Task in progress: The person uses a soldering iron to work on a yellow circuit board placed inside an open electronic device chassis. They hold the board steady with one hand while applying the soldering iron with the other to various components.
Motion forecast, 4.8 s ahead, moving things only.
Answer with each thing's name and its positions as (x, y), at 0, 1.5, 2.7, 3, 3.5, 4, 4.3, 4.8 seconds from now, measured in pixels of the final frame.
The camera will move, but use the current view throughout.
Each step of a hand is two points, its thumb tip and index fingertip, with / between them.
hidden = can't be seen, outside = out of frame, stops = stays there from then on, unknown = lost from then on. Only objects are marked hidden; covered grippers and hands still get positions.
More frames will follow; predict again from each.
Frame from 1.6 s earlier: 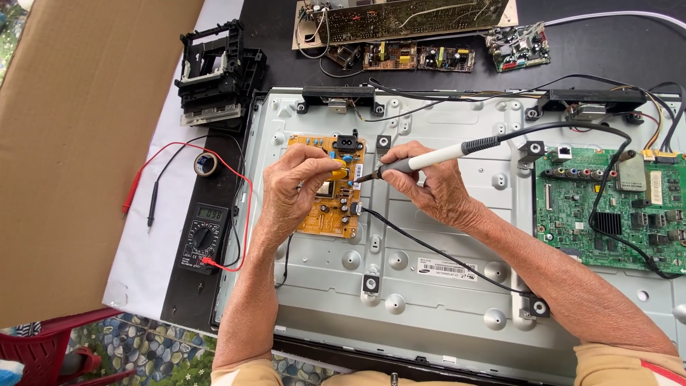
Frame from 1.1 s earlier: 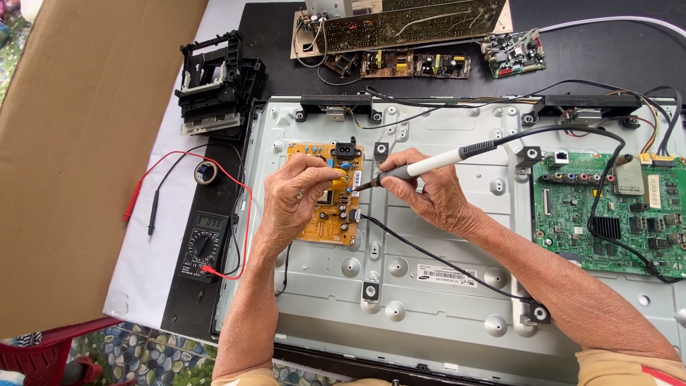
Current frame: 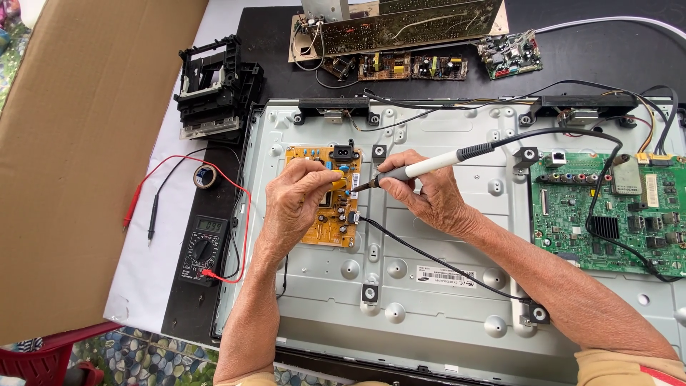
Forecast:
small yellow solder spool: (336, 182) (333, 175) (336, 172) stops
left hand: (329, 180)/(340, 175) (322, 175)/(335, 167) (323, 175)/(334, 162) stops
right hand: (381, 177)/(382, 168) (381, 174)/(386, 163) (385, 171)/(390, 160) stops

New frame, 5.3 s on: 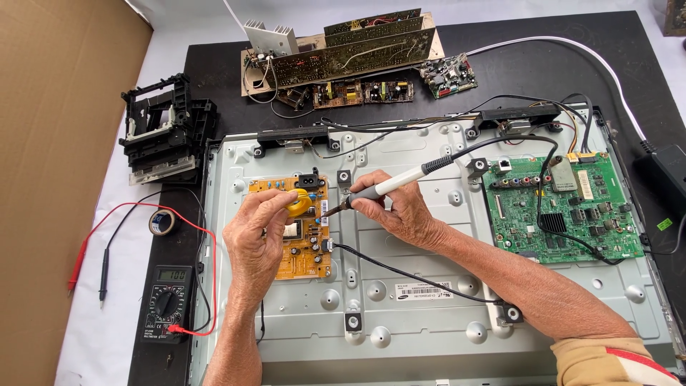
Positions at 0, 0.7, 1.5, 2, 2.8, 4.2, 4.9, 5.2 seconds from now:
small yellow solder spool: (299, 202) (305, 200) (310, 189) (307, 187) stops
left hand: (283, 205)/(296, 194) (290, 207)/(303, 193) (301, 197)/(312, 183) (296, 198)/(308, 185) (299, 200)/(311, 187) (292, 207)/(304, 193) (292, 208)/(306, 194) (295, 208)/(310, 191)

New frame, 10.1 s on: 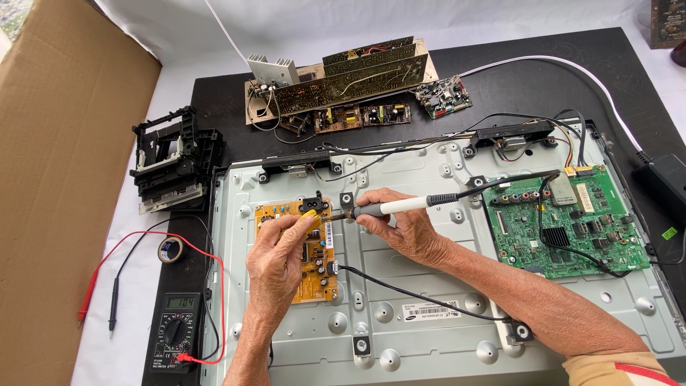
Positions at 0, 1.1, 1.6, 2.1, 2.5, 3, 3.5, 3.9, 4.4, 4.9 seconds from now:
white and gray soldering iron: (394, 206) (395, 207) (395, 207) (394, 207) (395, 208) (395, 208) (393, 216) (395, 215) (393, 218) (390, 220)

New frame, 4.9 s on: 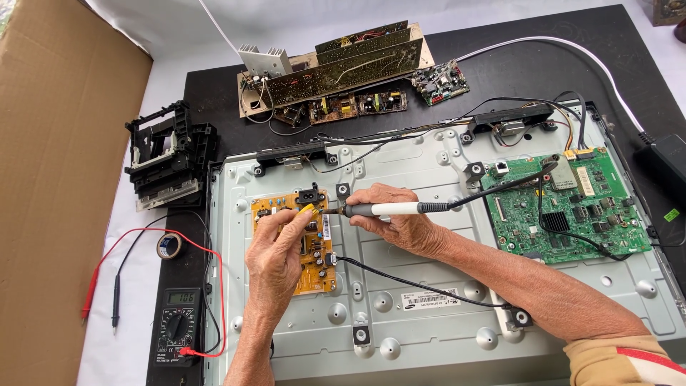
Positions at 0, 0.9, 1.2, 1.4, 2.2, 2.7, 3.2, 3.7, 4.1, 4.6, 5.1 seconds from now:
white and gray soldering iron: (386, 209) (387, 209) (386, 208) (387, 213) (386, 226) (386, 222) (386, 220) (387, 223) (382, 226) stops
small yellow solder spool: (309, 211) (310, 213) (311, 212) (311, 211) (321, 203) (313, 205) (295, 209) (299, 211) (300, 207) stops
left hand: (301, 226)/(309, 211) (302, 226)/(309, 211) (303, 226)/(309, 211) (301, 223)/(310, 208) (306, 205)/(320, 190) (299, 208)/(313, 194) (284, 209)/(294, 198) (288, 211)/(301, 201) stops
right hand: (351, 221)/(350, 201) (353, 222)/(351, 201) (353, 221)/(353, 201) (351, 222)/(351, 203) (353, 230)/(346, 217) (348, 230)/(344, 214) (346, 229)/(345, 212) (346, 232)/(343, 215) stops

